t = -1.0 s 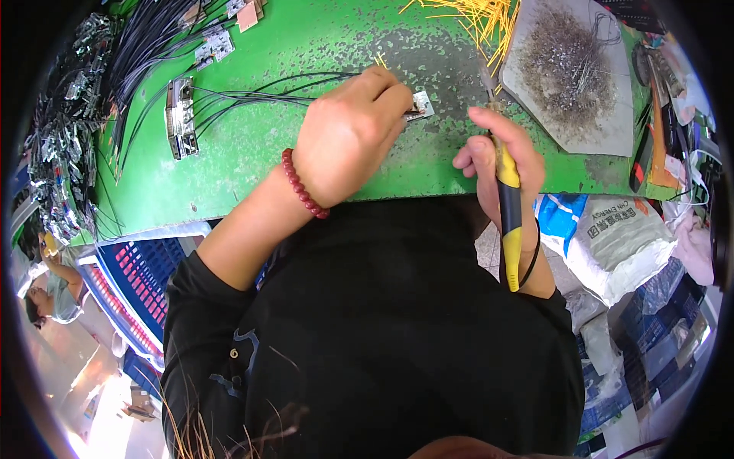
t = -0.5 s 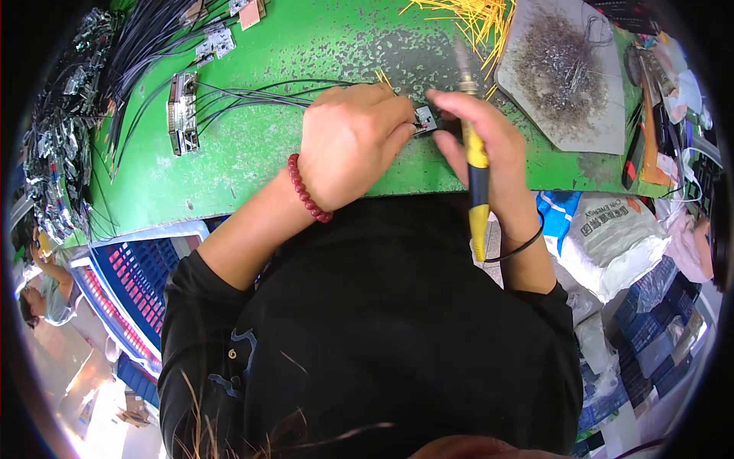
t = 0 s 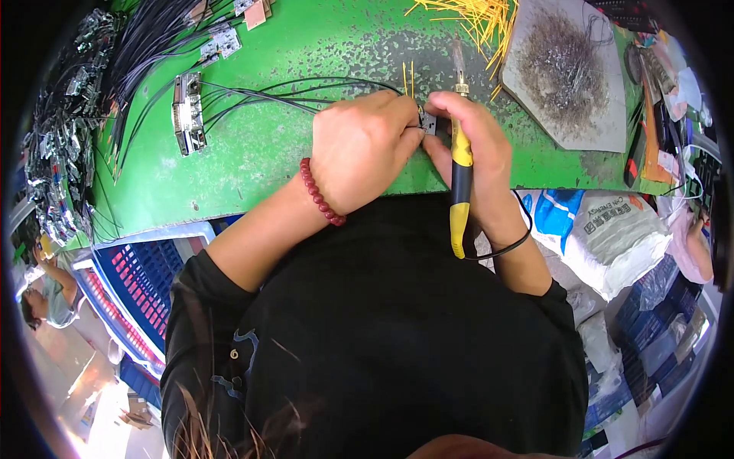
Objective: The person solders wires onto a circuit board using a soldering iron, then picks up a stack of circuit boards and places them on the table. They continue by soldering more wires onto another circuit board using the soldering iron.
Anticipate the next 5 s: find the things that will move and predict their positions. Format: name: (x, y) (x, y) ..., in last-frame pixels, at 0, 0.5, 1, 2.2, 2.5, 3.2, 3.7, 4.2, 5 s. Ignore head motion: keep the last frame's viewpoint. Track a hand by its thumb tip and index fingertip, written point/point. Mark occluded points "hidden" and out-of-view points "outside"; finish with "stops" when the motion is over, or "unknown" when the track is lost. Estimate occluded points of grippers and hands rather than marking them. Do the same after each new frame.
yellow and black soldering iron: (461, 161) (464, 161) (461, 161) (613, 191) (610, 187) (560, 190) (513, 196) stops
right hand: (429, 139)/(433, 99) (434, 140)/(433, 100) (431, 140)/(432, 104) (599, 145)/(605, 147) (597, 142)/(603, 145) (536, 161)/(544, 155) (478, 179)/(492, 165) stops

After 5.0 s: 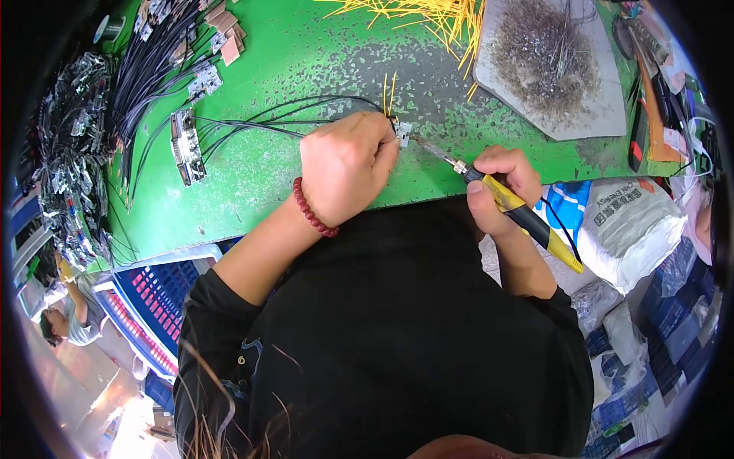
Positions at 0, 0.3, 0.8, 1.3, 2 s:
yellow and black soldering iron: (502, 197) (506, 197) (503, 188) (494, 175) (430, 144)
small circuit board with attached black and yellow wires: (403, 133) (402, 132) (401, 133) (404, 126) (388, 119)
left hand: (392, 137)/(382, 142) (388, 140)/(382, 144) (386, 139)/(384, 138) (392, 140)/(390, 135) (273, 133)/(260, 110)
right hand: (465, 182)/(479, 166) (468, 181)/(483, 165) (467, 173)/(485, 153) (457, 153)/(470, 124) (406, 130)/(389, 98)

